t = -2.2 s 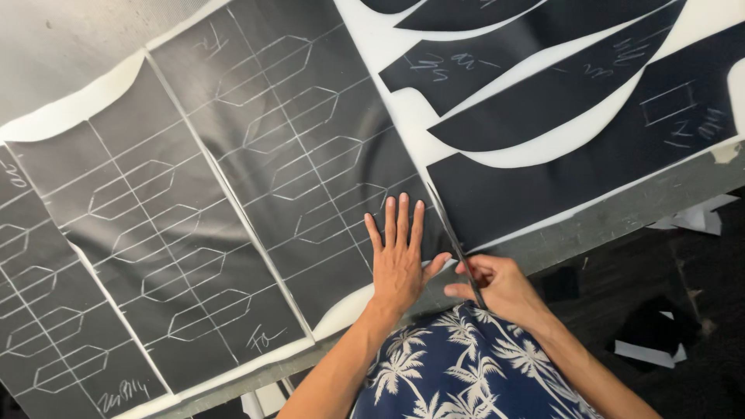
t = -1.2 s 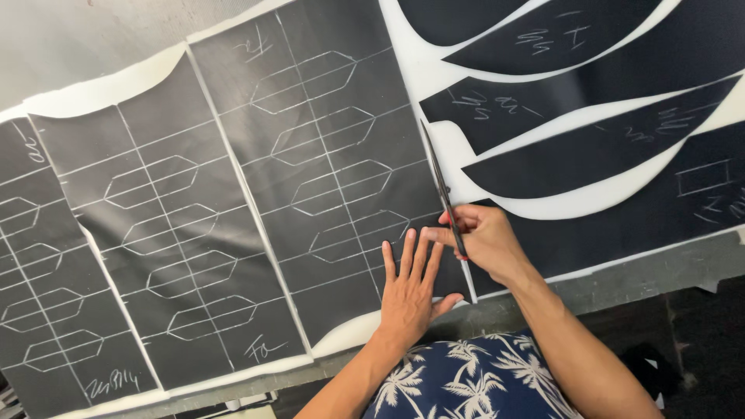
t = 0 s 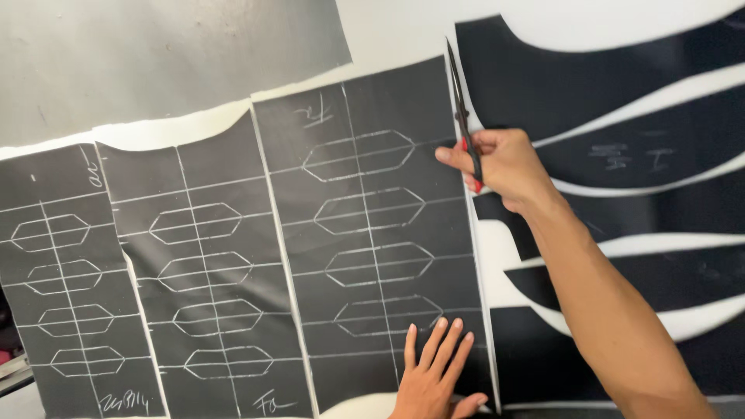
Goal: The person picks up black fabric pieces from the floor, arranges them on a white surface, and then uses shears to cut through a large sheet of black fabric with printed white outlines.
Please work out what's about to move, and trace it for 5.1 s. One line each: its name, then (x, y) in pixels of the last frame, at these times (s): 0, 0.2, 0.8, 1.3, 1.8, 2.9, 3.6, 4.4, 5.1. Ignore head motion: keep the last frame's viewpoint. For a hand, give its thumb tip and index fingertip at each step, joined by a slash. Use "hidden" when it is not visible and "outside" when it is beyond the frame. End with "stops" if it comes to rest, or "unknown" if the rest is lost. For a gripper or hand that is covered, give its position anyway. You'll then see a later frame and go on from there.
red and black shears: (464, 128) (476, 125) (491, 37) (413, 44) (536, 161) hidden hidden hidden hidden
black hexagon-marked panel with curved top: (204, 268) (204, 268) (204, 268) (204, 268) (231, 287) (223, 292) (123, 294) outside (254, 310)
wide black hexagon-marked panel: (367, 239) (367, 239) (367, 239) (367, 239) (367, 239) (367, 239) (327, 276) (165, 247) hidden
left hand: (485, 391)/(468, 331) (459, 254)/(446, 213) (463, 143)/(444, 90) (442, 143)/(418, 90) (192, 301)/(157, 281) (132, 321)/(126, 292) (36, 315)/(21, 298) outside (189, 369)/(182, 334)
right hand: (442, 153)/(454, 161) (483, 138)/(475, 156) (526, 69)/(521, 49) (443, 86)/(447, 53) (512, 196)/(521, 161) (267, 253)/(278, 225) (250, 309)/(264, 273) (217, 336)/(220, 275) (314, 323)/(331, 285)

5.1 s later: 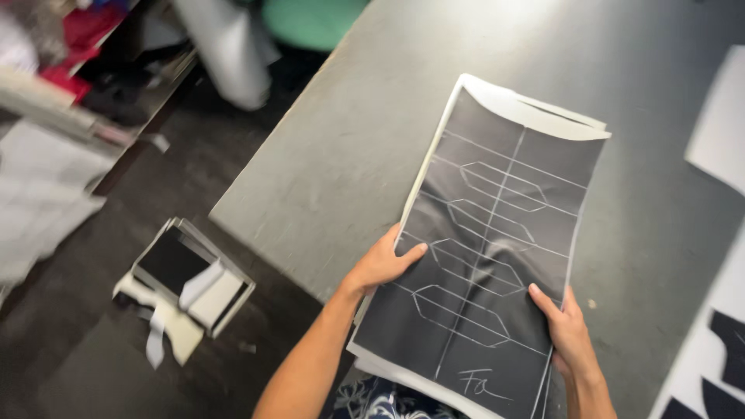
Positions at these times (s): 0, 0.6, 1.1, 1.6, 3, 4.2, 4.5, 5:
red and black shears: hidden hidden hidden hidden outside (698, 277) outside outside
black hexagon-marked panel with curved top: (489, 244) (316, 272) (288, 277) (225, 297) stops
large white foam sheet with black shapes: (716, 233) hidden hidden hidden outside (624, 274) (645, 292) (645, 292)
left hand: (420, 243)/(407, 216) (290, 361)/(261, 334) (281, 353)/(245, 335) (273, 302)/(236, 290) (611, 369)/(595, 358) (555, 202)/(560, 199) (651, 333)/(662, 303) outside
right hand: (532, 287)/(537, 274) (375, 296)/(374, 248) (352, 283)/(342, 243) (308, 287)/(301, 240) outside (705, 322)/(721, 281) outside outside

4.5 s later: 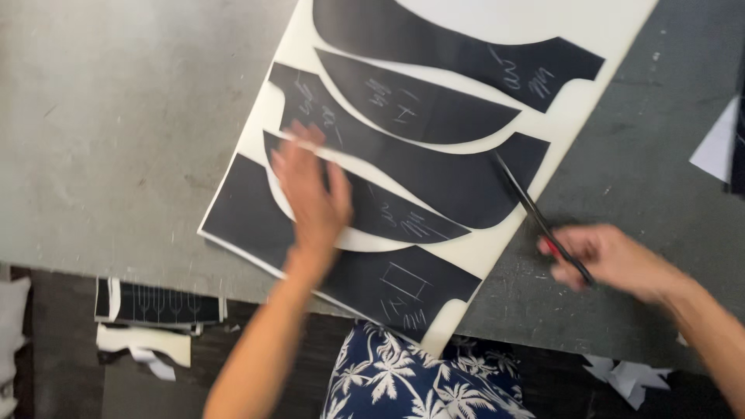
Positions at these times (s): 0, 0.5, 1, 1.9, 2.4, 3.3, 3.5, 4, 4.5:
red and black shears: (544, 227) (527, 296) (507, 289) (473, 254) (424, 252) (317, 238) (319, 235) (292, 225) (264, 195)
left hand: (335, 164)/(316, 128) (442, 311)/(401, 267) (447, 311)/(401, 267) (447, 311)/(414, 270) (446, 310)/(414, 268) (419, 325)/(401, 281) (325, 294)/(327, 299) (249, 199)/(224, 171) (248, 197)/(218, 169)
right hand: (551, 272)/(546, 253) (547, 346)/(539, 311) (521, 332)/(522, 309) (498, 290)/(495, 267) (447, 292)/(451, 267) (319, 277)/(333, 262) (321, 274)/(336, 259) (283, 264)/(300, 253) (256, 230)/(273, 221)

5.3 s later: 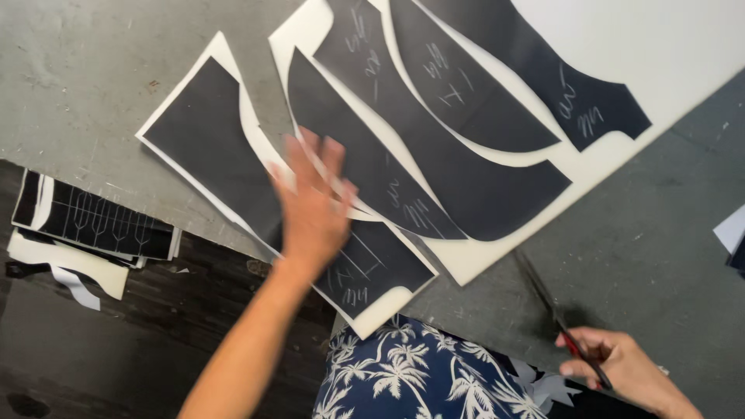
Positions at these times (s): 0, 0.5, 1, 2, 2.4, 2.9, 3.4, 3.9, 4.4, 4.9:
red and black shears: (559, 320) (527, 296) (508, 280) (455, 221) (433, 192) (414, 168) (370, 122) (324, 73) (349, 87) (642, 252)
long leaf-shaped black piece on foam: (361, 151) (361, 151) (361, 151) (361, 151) (361, 151) (361, 151) (361, 151) (361, 151) (365, 171) (342, 163)
left hand: (347, 191)/(329, 149) (412, 254)/(423, 221) (429, 268)/(444, 236) (429, 269)/(442, 234) (427, 268)/(436, 233) (349, 140)/(330, 96) (342, 121)/(304, 84) (339, 124)/(300, 83) (336, 126)/(270, 100) (360, 184)/(334, 160)
right hand: (554, 362)/(560, 345) (539, 343)/(533, 315) (516, 327)/(514, 305) (462, 270)/(463, 254) (437, 236)/(445, 227) (420, 214)/(429, 203) (375, 167)/(388, 157) (328, 124)/(347, 116) (361, 140)/(373, 130) (638, 289)/(637, 276)

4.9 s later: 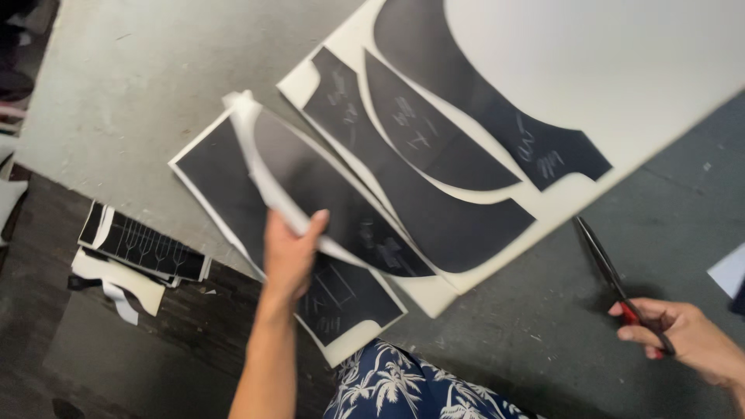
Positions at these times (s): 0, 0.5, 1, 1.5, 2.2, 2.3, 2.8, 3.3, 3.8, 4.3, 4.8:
red and black shears: (620, 291) (607, 272) (571, 246) (581, 207) (532, 202) (525, 205) (489, 211) (462, 210) (427, 188) (412, 176) (379, 152)
long leaf-shaped black piece on foam: (326, 198) (258, 210) stops
left hand: (325, 216)/(306, 195) (429, 249)/(413, 213) (519, 250)/(516, 214) (520, 248)/(517, 215) (464, 222)/(449, 193) (442, 211)/(415, 181) (441, 212)/(403, 185) (440, 211)/(399, 185) (431, 215)/(396, 187) (364, 160)/(341, 136) (356, 154)/(337, 129)
right hand: (616, 330)/(619, 317) (613, 310)/(609, 290) (577, 291)/(583, 279) (615, 244)/(601, 225) (561, 246)/(572, 223) (551, 248)/(560, 225) (505, 254)/(517, 234) (467, 246)/(476, 234) (439, 229)/(447, 221) (408, 213)/(419, 207) (369, 184)/(380, 188)

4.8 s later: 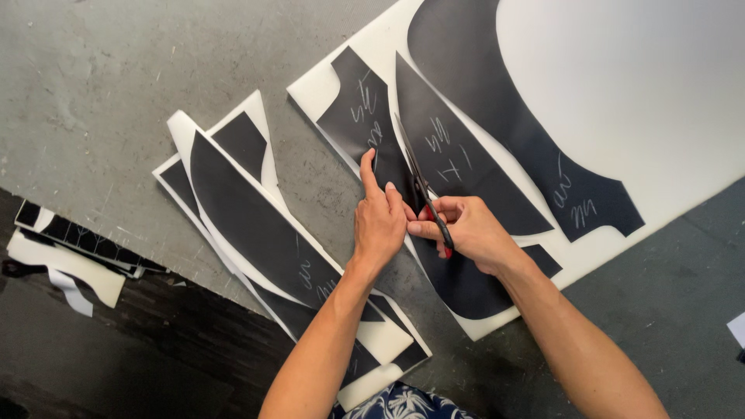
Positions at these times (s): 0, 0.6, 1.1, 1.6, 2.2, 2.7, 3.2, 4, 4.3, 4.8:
red and black shears: (423, 189) (403, 139) (400, 93) (594, 240) (575, 299) (579, 267) (561, 221) (525, 173) (506, 153) (473, 127)
wavy black piece on foam: (402, 198) (402, 198) (416, 203) (389, 218) (366, 210) stops
left hand: (391, 185)/(369, 151) (390, 188)/(366, 151) (390, 187)/(364, 150) (370, 197)/(346, 165) (515, 243)/(539, 212) (513, 244)/(537, 211) (511, 247)/(535, 209) (454, 138)/(418, 95) stops
right hand: (411, 228)/(419, 228) (392, 170)/(398, 181) (391, 122)/(406, 128) (590, 280)/(590, 267) (574, 345)/(569, 326) (580, 312)/(580, 303) (569, 270)/(568, 260) (530, 221)/(535, 209) (512, 197)/(514, 190) (476, 173)/(486, 163)

